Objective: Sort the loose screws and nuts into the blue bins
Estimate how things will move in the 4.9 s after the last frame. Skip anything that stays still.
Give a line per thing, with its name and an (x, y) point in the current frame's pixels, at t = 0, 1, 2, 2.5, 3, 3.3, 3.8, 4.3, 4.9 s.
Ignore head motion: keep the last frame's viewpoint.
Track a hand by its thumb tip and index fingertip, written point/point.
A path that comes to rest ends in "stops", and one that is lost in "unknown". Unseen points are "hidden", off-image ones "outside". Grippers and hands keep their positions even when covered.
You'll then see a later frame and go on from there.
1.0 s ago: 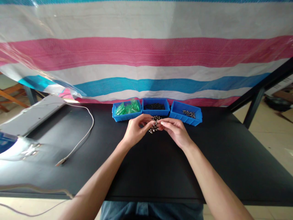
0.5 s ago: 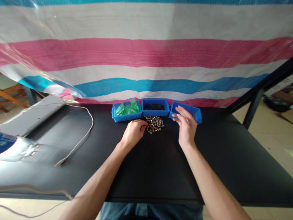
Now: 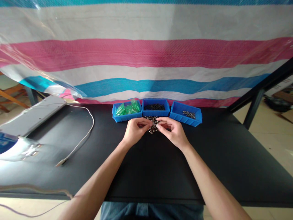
small metal fastener: (152, 123) (158, 124) (173, 114) hidden hidden hidden hidden hidden hidden
left hand: (153, 124)/(153, 124) (149, 119)/(151, 122) (146, 125)/(148, 125) (154, 124)/(149, 119) (158, 124)/(151, 121) (157, 123)/(152, 120) (148, 124)/(152, 120) (147, 123)/(152, 120) (150, 122)/(150, 121)
right hand: (157, 126)/(156, 120) (157, 125)/(159, 124) (172, 113)/(174, 112) (158, 124)/(156, 120) (159, 125)/(154, 124) (161, 122)/(157, 124) (181, 112)/(181, 107) (176, 113)/(174, 110) (173, 114)/(169, 113)

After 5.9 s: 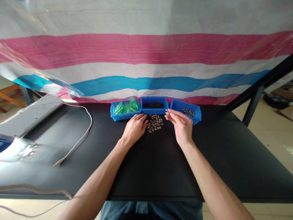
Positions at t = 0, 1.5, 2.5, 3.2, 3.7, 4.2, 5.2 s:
small metal fastener: hidden hidden hidden (146, 117) (154, 123) hidden hidden
left hand: (147, 120)/(150, 116) (156, 120)/(149, 116) (146, 120)/(151, 117) (146, 119)/(147, 116) (156, 123)/(151, 116) (153, 122)/(154, 117) (143, 126)/(144, 121)
right hand: (170, 112)/(169, 110) (159, 120)/(156, 121) (156, 121)/(151, 115) (155, 122)/(149, 115) (155, 124)/(154, 121) (177, 112)/(176, 107) (172, 114)/(172, 109)

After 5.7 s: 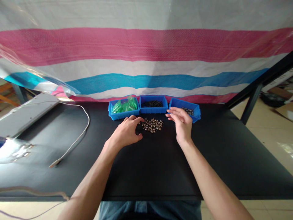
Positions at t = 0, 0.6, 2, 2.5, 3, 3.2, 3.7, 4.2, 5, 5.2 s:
left hand: (141, 134)/(144, 121) (137, 134)/(144, 126) (152, 126)/(148, 116) (152, 120)/(149, 117) (141, 123)/(143, 123) (139, 125)/(142, 123) (151, 124)/(146, 119) (153, 126)/(147, 120) (141, 121)/(147, 116) (136, 123)/(141, 120)
right hand: (170, 113)/(170, 109) (170, 113)/(169, 110) (154, 127)/(153, 125) (156, 123)/(155, 123) (179, 110)/(179, 104) (176, 109)/(175, 105) (156, 122)/(154, 120) (155, 126)/(154, 123) (180, 109)/(179, 103) (177, 110)/(176, 105)

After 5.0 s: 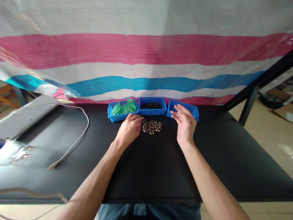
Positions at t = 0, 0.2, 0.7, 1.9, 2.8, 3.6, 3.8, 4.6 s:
small metal fastener: hidden hidden hidden hidden (142, 123) (153, 123) (155, 123) hidden
left hand: (140, 122)/(145, 118) (135, 125)/(140, 121) (138, 121)/(143, 119) (133, 119)/(137, 114) (140, 124)/(143, 124) (155, 124)/(150, 117) (156, 125)/(150, 116) (141, 123)/(146, 122)
right hand: (178, 111)/(178, 105) (175, 112)/(174, 106) (174, 112)/(171, 108) (172, 112)/(167, 111) (171, 113)/(168, 110) (157, 123)/(153, 122) (157, 123)/(153, 122) (175, 112)/(175, 106)

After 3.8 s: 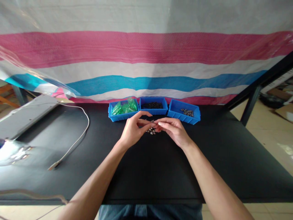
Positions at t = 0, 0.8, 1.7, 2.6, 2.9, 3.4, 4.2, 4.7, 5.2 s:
small metal fastener: hidden hidden (152, 120) (159, 118) hidden hidden hidden hidden hidden
small metal fastener: hidden hidden hidden hidden hidden (146, 121) (153, 122) stops
left hand: (157, 125)/(151, 116) (142, 123)/(147, 122) (152, 121)/(148, 118) (149, 121)/(150, 119) (143, 124)/(147, 121) (145, 121)/(148, 122) (154, 121)/(149, 117) (154, 122)/(151, 117) (156, 123)/(152, 117)
right hand: (159, 123)/(155, 122) (177, 112)/(177, 106) (158, 121)/(155, 119) (163, 117)/(160, 118) (179, 111)/(179, 105) (170, 113)/(168, 110) (157, 123)/(154, 121) stops

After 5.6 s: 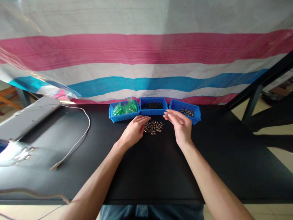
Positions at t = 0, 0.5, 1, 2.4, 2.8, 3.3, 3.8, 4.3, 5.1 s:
small metal fastener: hidden hidden hidden hidden hidden (148, 121) (153, 123) (157, 121) hidden
left hand: (145, 123)/(153, 119) (145, 125)/(149, 123) (148, 121)/(148, 121) (146, 126)/(151, 123) (145, 124)/(150, 121) (149, 121)/(148, 119) (154, 122)/(149, 112) (150, 120)/(151, 115) (145, 131)/(147, 126)
right hand: (168, 113)/(168, 110) (170, 114)/(167, 113) (160, 118)/(158, 118) (177, 112)/(176, 106) (173, 112)/(171, 108) (165, 116)/(161, 116) (156, 123)/(152, 122) (159, 120)/(156, 121) (175, 112)/(176, 104)

